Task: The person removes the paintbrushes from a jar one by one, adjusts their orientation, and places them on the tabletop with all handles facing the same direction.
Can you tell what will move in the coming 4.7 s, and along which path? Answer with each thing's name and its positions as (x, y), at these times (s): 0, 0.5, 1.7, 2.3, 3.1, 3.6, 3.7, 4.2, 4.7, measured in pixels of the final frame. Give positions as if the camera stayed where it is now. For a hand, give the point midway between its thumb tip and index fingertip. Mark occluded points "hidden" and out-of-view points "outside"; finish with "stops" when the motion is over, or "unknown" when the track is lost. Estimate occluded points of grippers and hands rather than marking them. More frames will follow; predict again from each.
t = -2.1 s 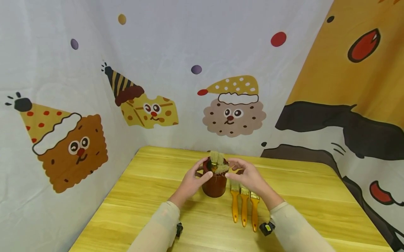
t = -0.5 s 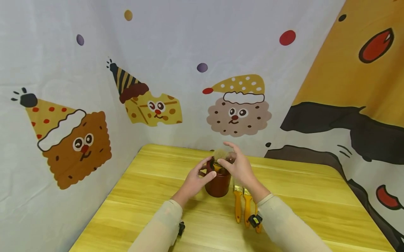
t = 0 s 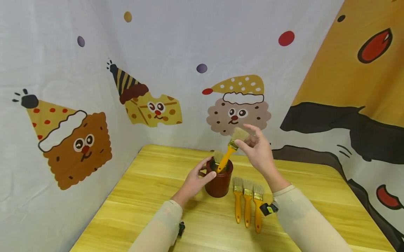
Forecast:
wide paintbrush with orange handle: (230, 150) (261, 155) (278, 180) (278, 186) (277, 192) (275, 195) (274, 196) (271, 204) (269, 207)
right hand: (241, 133) (271, 139) (285, 163) (284, 167) (282, 173) (278, 177) (277, 178) (273, 184) (271, 188)

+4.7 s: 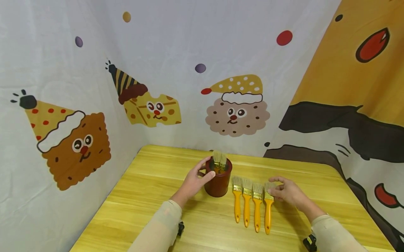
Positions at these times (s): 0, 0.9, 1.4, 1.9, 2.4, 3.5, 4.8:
wide paintbrush with orange handle: (268, 206) (270, 213) (270, 212) (272, 212) (269, 219) stops
right hand: (270, 187) (269, 192) (269, 191) (269, 191) (270, 188) (263, 173) (225, 152)

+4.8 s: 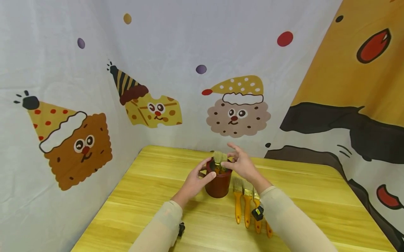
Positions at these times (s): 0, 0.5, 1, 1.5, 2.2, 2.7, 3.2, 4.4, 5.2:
narrow paintbrush with orange handle: (223, 165) (223, 165) (219, 163) (222, 159) (243, 144) (272, 152) (290, 165) (294, 185) (292, 194)
right hand: (225, 153) (221, 157) (216, 159) (223, 147) (254, 128) (284, 136) (303, 150) (305, 169) (299, 176)

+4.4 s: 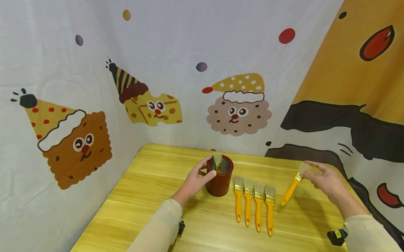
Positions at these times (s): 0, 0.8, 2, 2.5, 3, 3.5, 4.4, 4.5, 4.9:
narrow paintbrush with orange handle: (294, 184) (292, 193) (286, 205) (279, 209) stops
right hand: (306, 168) (300, 174) (289, 185) (280, 190) (280, 193) stops

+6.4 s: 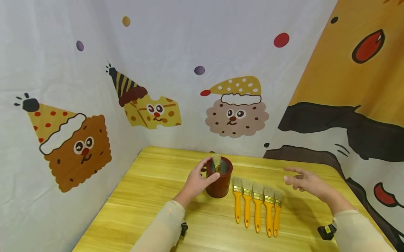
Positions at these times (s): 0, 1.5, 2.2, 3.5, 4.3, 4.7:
narrow paintbrush with orange handle: (217, 167) (217, 167) (216, 164) (222, 160) (231, 152) (244, 143)
right hand: (286, 174) (221, 155) (215, 156) (223, 148) (237, 138) (253, 129)

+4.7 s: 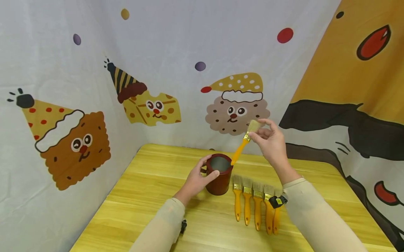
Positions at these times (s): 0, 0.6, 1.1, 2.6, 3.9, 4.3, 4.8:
narrow paintbrush with orange handle: (245, 141) (287, 150) (308, 164) (288, 209) stops
right hand: (254, 127) (300, 135) (319, 148) (290, 191) (287, 195) stops

